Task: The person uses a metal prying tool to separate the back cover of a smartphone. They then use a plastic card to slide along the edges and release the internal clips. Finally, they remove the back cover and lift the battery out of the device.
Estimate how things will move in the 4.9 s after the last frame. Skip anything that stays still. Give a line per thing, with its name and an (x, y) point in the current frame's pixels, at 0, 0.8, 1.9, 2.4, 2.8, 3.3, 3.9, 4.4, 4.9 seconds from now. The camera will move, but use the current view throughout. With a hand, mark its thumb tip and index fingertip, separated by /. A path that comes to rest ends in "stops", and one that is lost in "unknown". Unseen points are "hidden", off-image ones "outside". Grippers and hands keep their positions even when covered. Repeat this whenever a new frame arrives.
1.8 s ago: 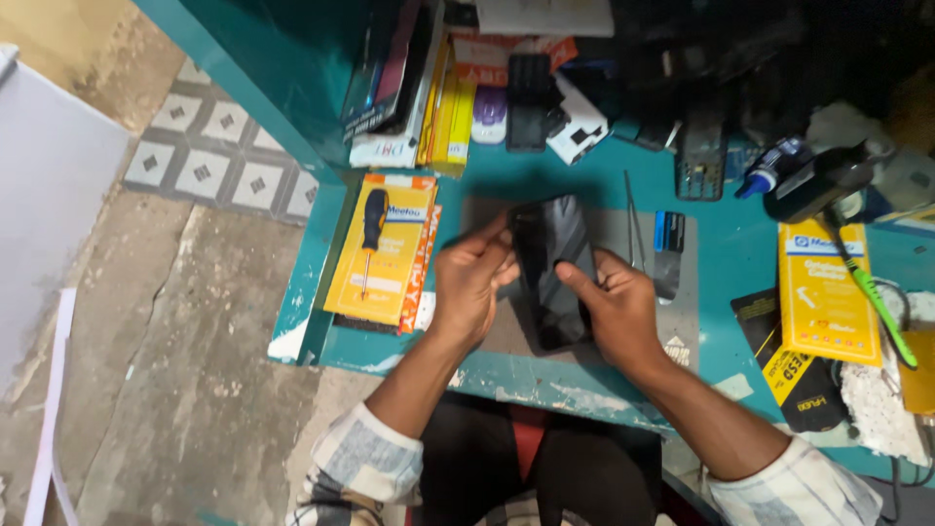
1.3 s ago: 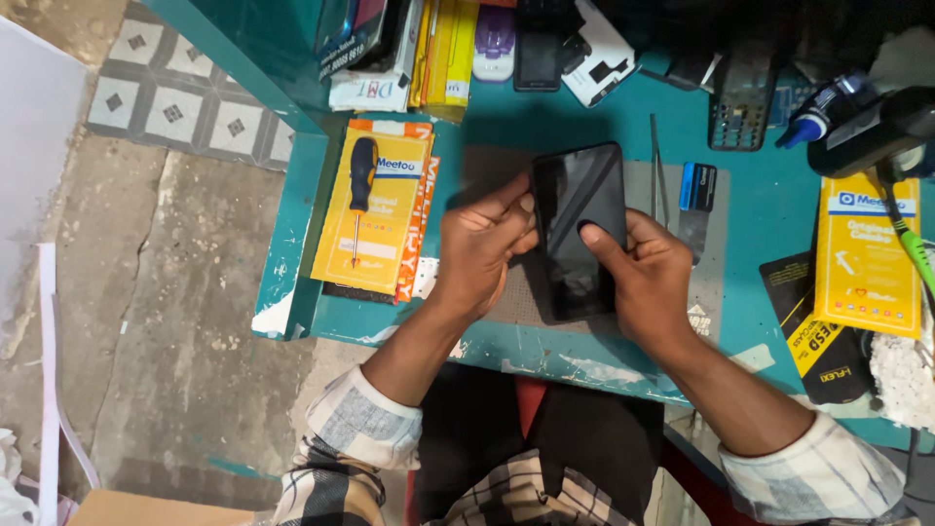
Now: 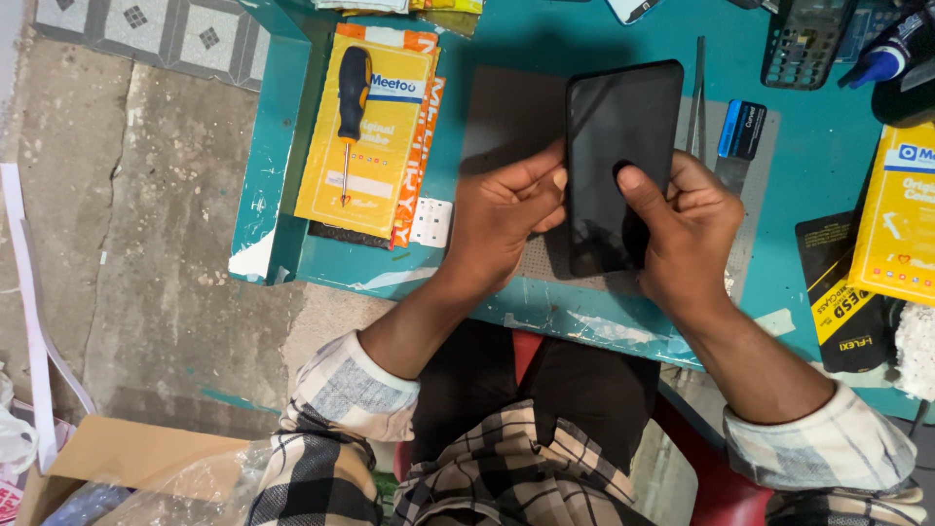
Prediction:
black smartphone body: (621, 168) (642, 161) (680, 133) (690, 124) (700, 122) (704, 125) (732, 127) (714, 133) (711, 142)
left hand: (563, 180)/(576, 143) (585, 229)/(584, 170) (594, 249)/(604, 181) (596, 234)/(606, 174) (573, 205)/(594, 191) (572, 207)/(586, 207) (589, 214)/(603, 209) (587, 221)/(599, 217) (593, 228)/(605, 208)
right hand: (626, 176)/(624, 161) (652, 169)/(639, 157) (702, 144)/(679, 141) (719, 134)/(692, 133) (730, 132)/(700, 126) (726, 132)/(715, 99) (708, 147)/(743, 115) (686, 165)/(720, 114) (699, 161)/(729, 124)

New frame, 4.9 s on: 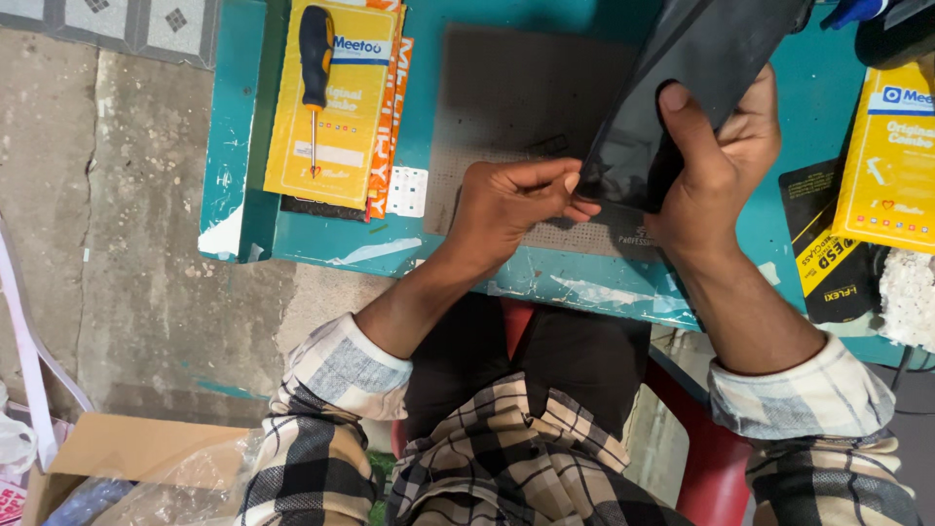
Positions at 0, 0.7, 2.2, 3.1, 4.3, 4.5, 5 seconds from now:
black smartphone body: (687, 85) (711, 79) (681, 84) (569, 198) (610, 175) (614, 170) (598, 149)
left hand: (572, 184)/(584, 165) (582, 170)/(595, 140) (545, 156)/(550, 111) (512, 221)/(517, 197) (511, 215)/(528, 149) (507, 216)/(528, 141) (494, 190)/(514, 109)
right hand: (674, 104)/(704, 63) (703, 85)/(731, 34) (693, 90)/(711, 58) (597, 179)/(602, 153) (648, 182)/(658, 140) (657, 178)/(667, 136) (640, 164)/(643, 115)

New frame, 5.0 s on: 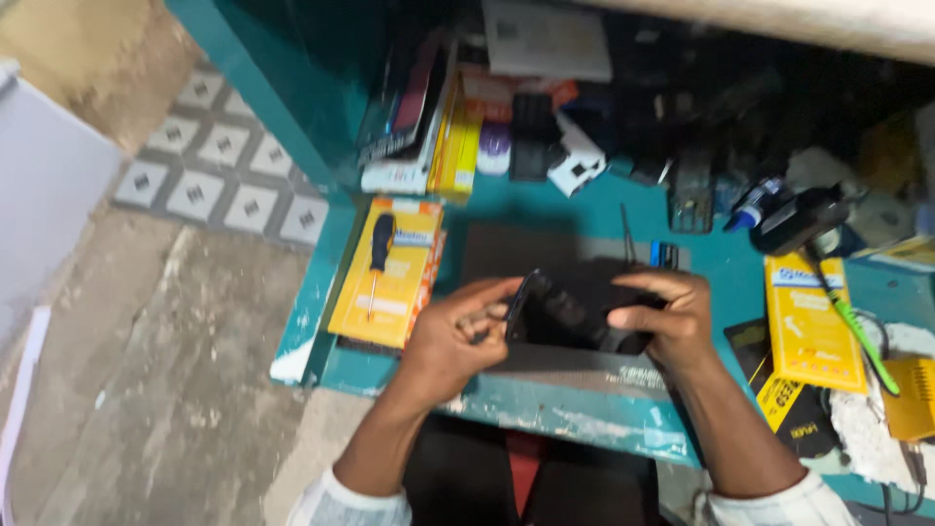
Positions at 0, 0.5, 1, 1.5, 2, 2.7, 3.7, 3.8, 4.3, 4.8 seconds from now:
black smartphone body: (584, 308) (569, 287) (551, 300) (537, 303) (537, 303) (539, 305) (625, 286) (625, 287) (623, 284) (610, 281)
blue phone back cover: hidden hidden hidden (528, 298) (530, 300) (532, 301) (623, 279) (624, 281) (619, 276) (606, 274)
left hand: (508, 336)/(521, 279) (506, 308)/(497, 259) (542, 328)/(513, 245) (544, 334)/(502, 241) (542, 337)/(504, 240) (543, 341)/(509, 244) (549, 344)/(550, 298) (536, 351)/(539, 320) (542, 335)/(541, 314) (525, 346)/(542, 317)
right hand: (618, 321)/(615, 286) (600, 299)/(592, 268) (589, 309)/(556, 291) (575, 370)/(542, 303) (552, 374)/(539, 287) (551, 369)/(535, 289) (612, 330)/(583, 260) (614, 321)/(589, 258) (585, 313)/(589, 257) (595, 304)/(574, 267)

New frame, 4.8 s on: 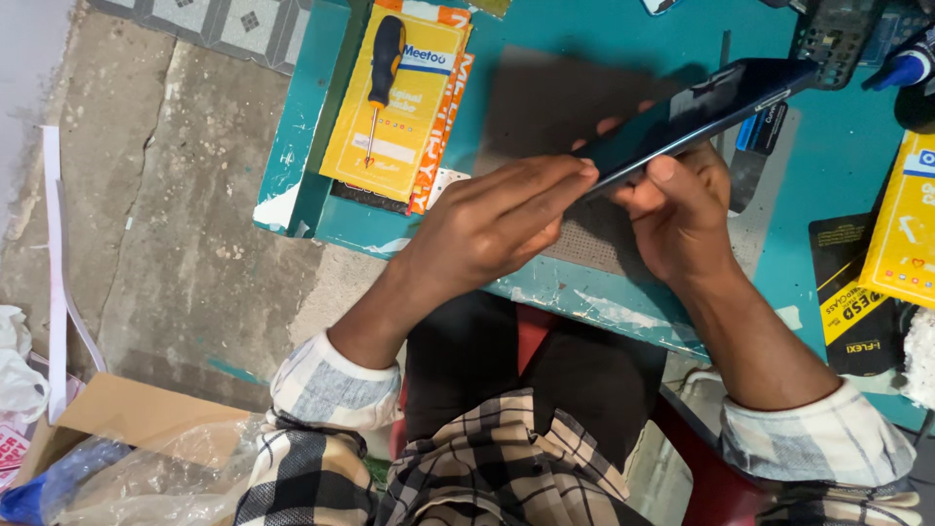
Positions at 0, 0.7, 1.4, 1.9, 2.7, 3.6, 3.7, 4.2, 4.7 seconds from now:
black smartphone body: (690, 131) (677, 138) (659, 141) (657, 136) (660, 150) (668, 204) (669, 209) hidden hidden
blue phone back cover: (687, 121) (676, 130) (660, 135) (658, 131) (660, 145) (654, 168) (657, 177) (666, 180) (638, 190)
left hand: (555, 208)/(585, 173) (577, 203)/(591, 175) (556, 208)/(575, 187) (560, 202)/(575, 180) (576, 218)/(579, 184) (563, 232)/(573, 204) (566, 242)/(574, 219) (610, 298)/(599, 173) (566, 286)/(578, 159)
right hand: (658, 163)/(639, 111) (684, 167)/(620, 111) (723, 154)/(612, 136) (725, 142)/(617, 136) (734, 161)/(626, 134) (739, 232)/(622, 154) (729, 233)/(618, 156) (639, 270)/(600, 149) (595, 275)/(588, 166)

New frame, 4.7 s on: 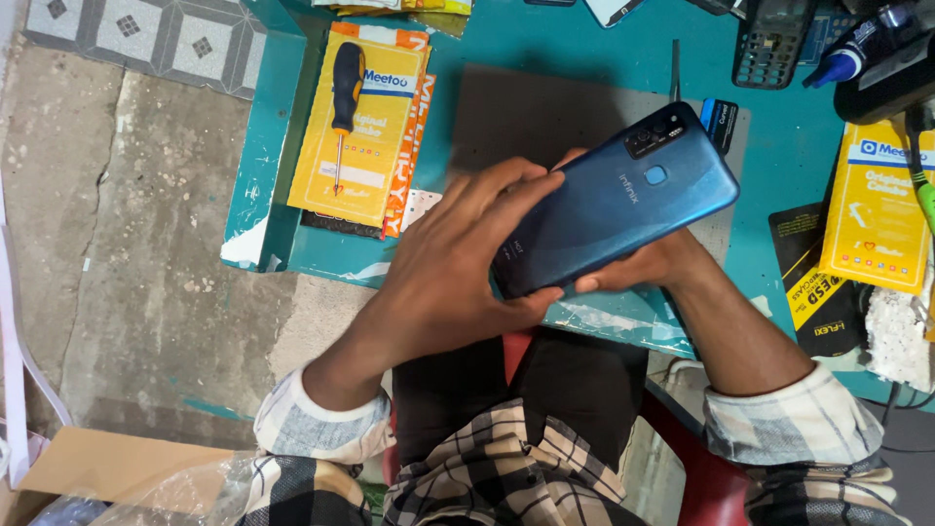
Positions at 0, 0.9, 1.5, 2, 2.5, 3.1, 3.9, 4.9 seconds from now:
black smartphone body: hidden (627, 202) (729, 147) (718, 144) (666, 126) (617, 241) (604, 229) (596, 234)
blue phone back cover: (614, 202) (535, 72) (506, 54) (513, 54) (509, 51) (470, 42) (454, 79) (464, 61)
black plastic motherboard cover: hidden (600, 5) outside outside outside outside hidden outside
left hand: (552, 300)/(554, 176) (419, 114)/(504, 119) (408, 91)/(487, 81) (419, 99)/(498, 89) (406, 96)/(495, 81) (369, 100)/(463, 70) (365, 105)/(465, 89) (351, 112)/(455, 97)
right hand: (578, 285)/(562, 178) (621, 275)/(580, 152) (804, 190)/(657, 116) (795, 181)/(642, 122) (751, 119)/(616, 130) (642, 203)/(614, 241) (610, 219)/(604, 188) (590, 137)/(588, 135)

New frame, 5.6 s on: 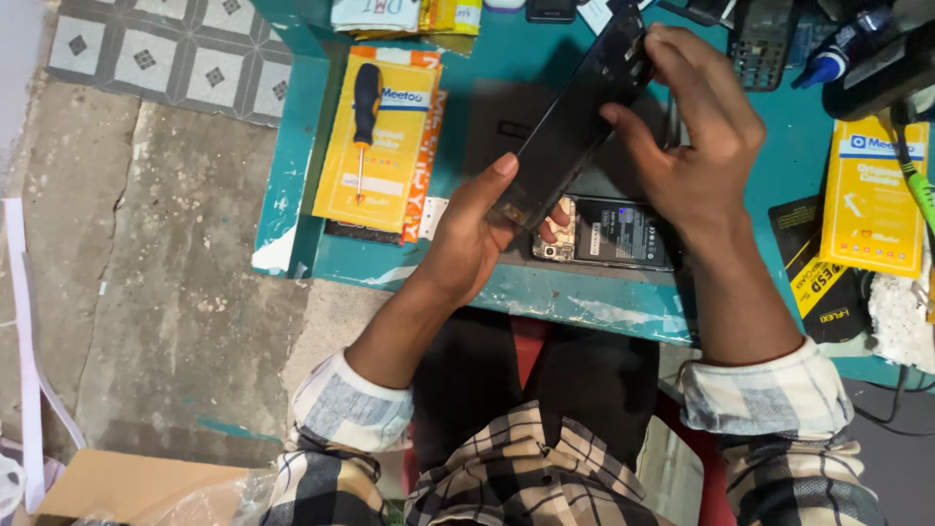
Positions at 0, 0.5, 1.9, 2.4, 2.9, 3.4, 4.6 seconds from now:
blue phone back cover: (573, 124) (583, 129) (612, 134) (605, 130) (567, 112) (488, 87) (484, 96)
black plastic motherboard cover: (619, 56) (639, 66) (655, 66) (668, 61) (692, 51) (624, 140) (626, 135)
left hand: (503, 162)/(557, 186) (504, 159)/(566, 181) (568, 221)/(580, 177) (573, 229)/(579, 175) (500, 167)/(563, 162) (456, 139)/(493, 110) (414, 117)/(475, 121)
right hand: (608, 106)/(655, 39) (629, 107)/(672, 57) (628, 100)/(690, 47) (672, 93)/(725, 54) (714, 55)/(722, 22) (641, 128)/(634, 107) (627, 124)/(643, 107)

